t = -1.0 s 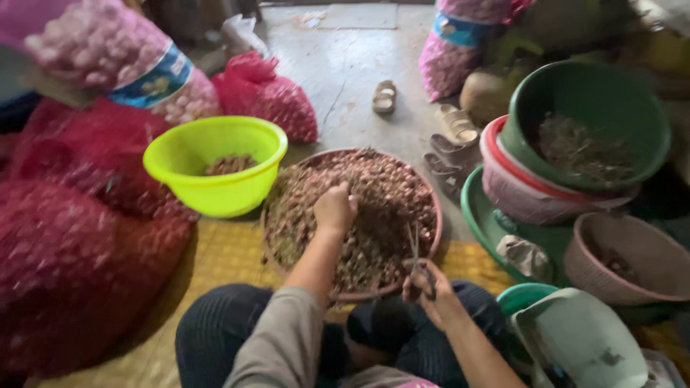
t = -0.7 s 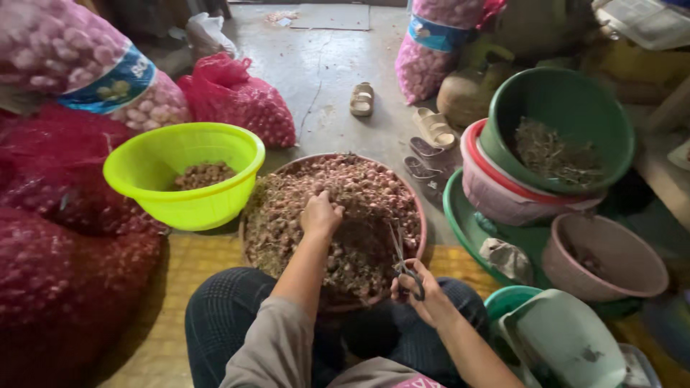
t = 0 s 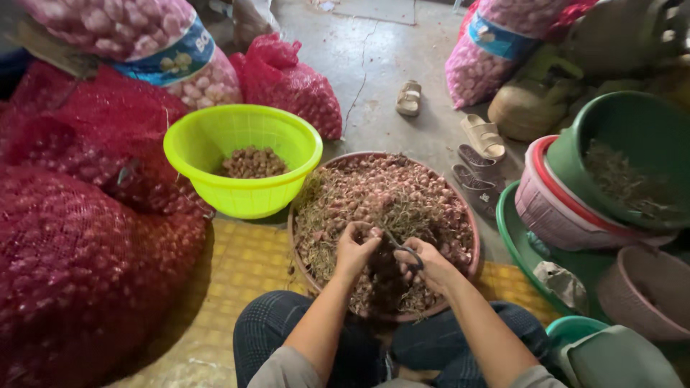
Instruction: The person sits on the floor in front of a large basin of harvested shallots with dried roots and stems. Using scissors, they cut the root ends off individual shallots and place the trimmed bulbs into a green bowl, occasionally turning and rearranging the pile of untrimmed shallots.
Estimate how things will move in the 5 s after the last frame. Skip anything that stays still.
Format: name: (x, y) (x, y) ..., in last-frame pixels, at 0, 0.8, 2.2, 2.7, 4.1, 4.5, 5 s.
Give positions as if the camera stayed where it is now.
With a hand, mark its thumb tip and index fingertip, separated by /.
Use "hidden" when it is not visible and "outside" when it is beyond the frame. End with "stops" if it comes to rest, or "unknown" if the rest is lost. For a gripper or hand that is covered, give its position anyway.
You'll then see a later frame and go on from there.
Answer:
dark-handled scissors: (402, 252) (393, 263) (397, 258) (417, 270) (401, 275) (386, 269) (399, 265)
shallot with dried stems: (373, 234) (359, 229) (366, 234) (371, 232) (356, 239) (354, 247) (357, 223)
left hand: (382, 232)/(374, 220) (366, 224)/(362, 225) (379, 242)/(370, 240) (380, 239)/(368, 229) (364, 239)/(359, 229) (364, 245)/(363, 249) (363, 217)/(354, 214)
right hand: (393, 251)/(398, 253) (388, 271)/(393, 269) (389, 265)/(398, 263) (411, 281)/(416, 276) (391, 281)/(394, 274) (378, 277)/(385, 270) (387, 267)/(390, 268)

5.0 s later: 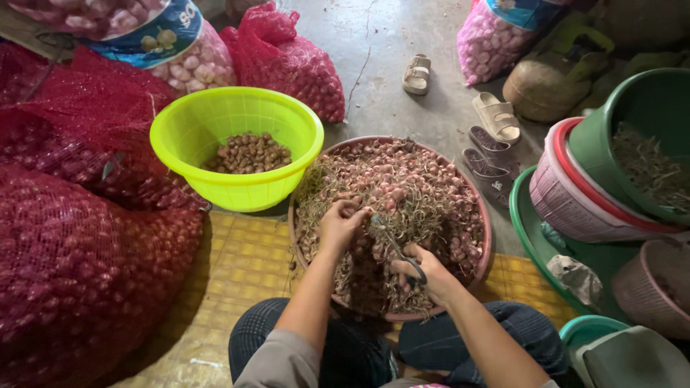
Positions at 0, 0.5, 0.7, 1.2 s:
dark-handled scissors: (405, 260) (390, 254) (393, 252) (427, 280)
shallot with dried stems: (360, 214) (358, 237) (359, 241) (373, 249)
left hand: (367, 209)/(357, 205) (368, 223)/(366, 226) (365, 224)/(365, 227) (378, 254)/(369, 242)
right hand: (393, 263)/(395, 262) (378, 259)/(383, 260) (381, 260)/(388, 254) (417, 292)/(417, 280)

